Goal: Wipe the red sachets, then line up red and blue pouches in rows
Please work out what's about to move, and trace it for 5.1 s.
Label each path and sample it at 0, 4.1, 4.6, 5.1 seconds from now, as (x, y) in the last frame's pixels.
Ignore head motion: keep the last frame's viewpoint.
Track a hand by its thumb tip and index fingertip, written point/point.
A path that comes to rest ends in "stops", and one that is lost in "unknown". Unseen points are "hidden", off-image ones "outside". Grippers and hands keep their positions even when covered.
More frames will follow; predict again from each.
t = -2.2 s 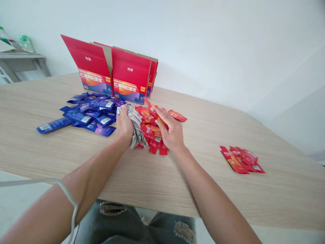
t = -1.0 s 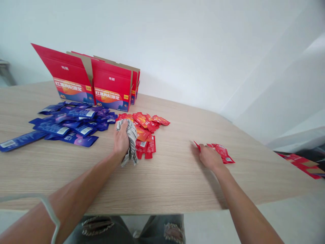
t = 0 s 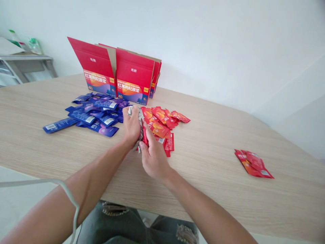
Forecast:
grey striped cloth: (139, 125) (146, 129) (147, 122) (144, 120)
left hand: (134, 105)/(134, 111) (152, 116)/(153, 121) (150, 116)/(150, 119) unknown
right hand: (141, 138)/(145, 117) (146, 130)/(155, 110) (147, 130)/(153, 117) (160, 123)/(163, 115)

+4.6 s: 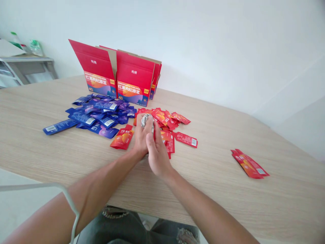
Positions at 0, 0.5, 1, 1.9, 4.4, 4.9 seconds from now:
grey striped cloth: (147, 123) (144, 122) (141, 120) (146, 132) (133, 119) (149, 134)
red sachet: (154, 130) (158, 129) (143, 147) hidden hidden hidden
red sachet: (246, 165) (246, 165) (246, 165) (246, 165) (147, 133) (173, 117)
right hand: (147, 132)/(153, 119) (159, 125)/(162, 117) (131, 149)/(142, 121) (183, 129)/(184, 123) (130, 138)/(143, 115) (159, 123)/(170, 103)

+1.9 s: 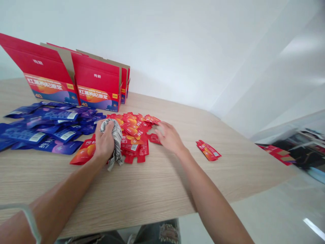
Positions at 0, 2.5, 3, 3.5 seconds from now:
grey striped cloth: (116, 140) (99, 128) (119, 142) (106, 140)
red sachet: (207, 151) (111, 142) (137, 122) (116, 137)
left hand: (113, 121)/(112, 125) (116, 125)/(114, 128) (112, 120)/(114, 126) (92, 119)/(95, 125)
right hand: (155, 131)/(156, 125) (93, 151)/(110, 123) (127, 129)/(137, 108) (118, 145)/(114, 121)

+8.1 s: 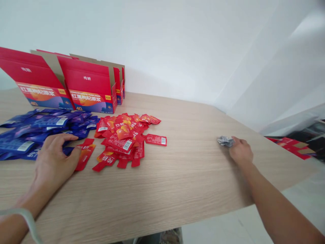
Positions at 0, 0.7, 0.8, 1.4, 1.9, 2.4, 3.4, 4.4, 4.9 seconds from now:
grey striped cloth: (226, 142) (237, 150) stops
red sachet: (156, 140) (154, 141) (173, 138) (182, 141) (185, 144) (189, 146) (183, 137) (183, 128) (183, 128)
red sachet: hidden hidden hidden hidden (153, 144) (167, 147) (172, 138) (173, 132) (174, 130)
left hand: (81, 146)/(82, 141) (102, 161)/(110, 157) (110, 162)/(122, 155) (140, 153)/(142, 158) (164, 136)/(164, 132) (169, 167)/(171, 155) (168, 157)/(170, 144) (172, 160)/(173, 145) (169, 159)/(170, 149)
right hand: (234, 142)/(228, 137) (159, 143)/(157, 141) (176, 135)/(174, 131) (184, 139)/(185, 141) (187, 141)/(188, 139) (180, 158)/(177, 148) (175, 147)/(176, 136) (162, 126)/(162, 117) (149, 126)/(143, 123)

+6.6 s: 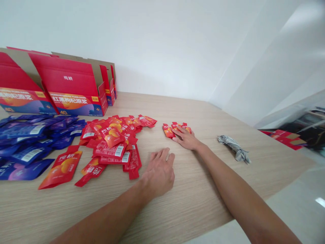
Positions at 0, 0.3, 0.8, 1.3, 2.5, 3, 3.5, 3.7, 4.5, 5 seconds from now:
red sachet: hidden hidden hidden hidden hidden (146, 121) (143, 121) (145, 121) (158, 128) (165, 127)
left hand: (170, 169)/(174, 159) (171, 160)/(174, 146) (180, 143)/(178, 131) (181, 143)/(182, 133) (178, 143)/(180, 135) (171, 176)/(175, 170) (169, 172)/(171, 168) (167, 169)/(170, 164) (170, 144)/(167, 132) (179, 143)/(174, 133)
right hand: (171, 138)/(171, 130) (182, 133)/(182, 125) (185, 135)/(180, 130) (183, 135)/(182, 128) (184, 136)/(182, 132) (155, 133)/(149, 120) (140, 128)/(135, 125) (151, 122)/(145, 118) (175, 139)/(175, 129) (177, 140)/(176, 132)

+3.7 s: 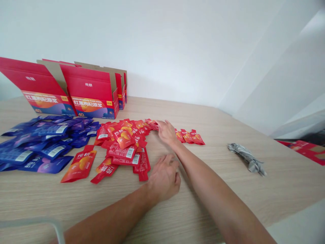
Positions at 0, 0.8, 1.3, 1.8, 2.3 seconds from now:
red sachet: (154, 125) (167, 133) (174, 132) (175, 132) (176, 132)
left hand: (175, 174)/(179, 169) (178, 149)/(176, 137) (188, 149)/(183, 138) stops
right hand: (160, 127)/(154, 122) (183, 144)/(183, 135) (185, 146)/(185, 137) (189, 144)/(190, 136) (192, 144)/(191, 137)

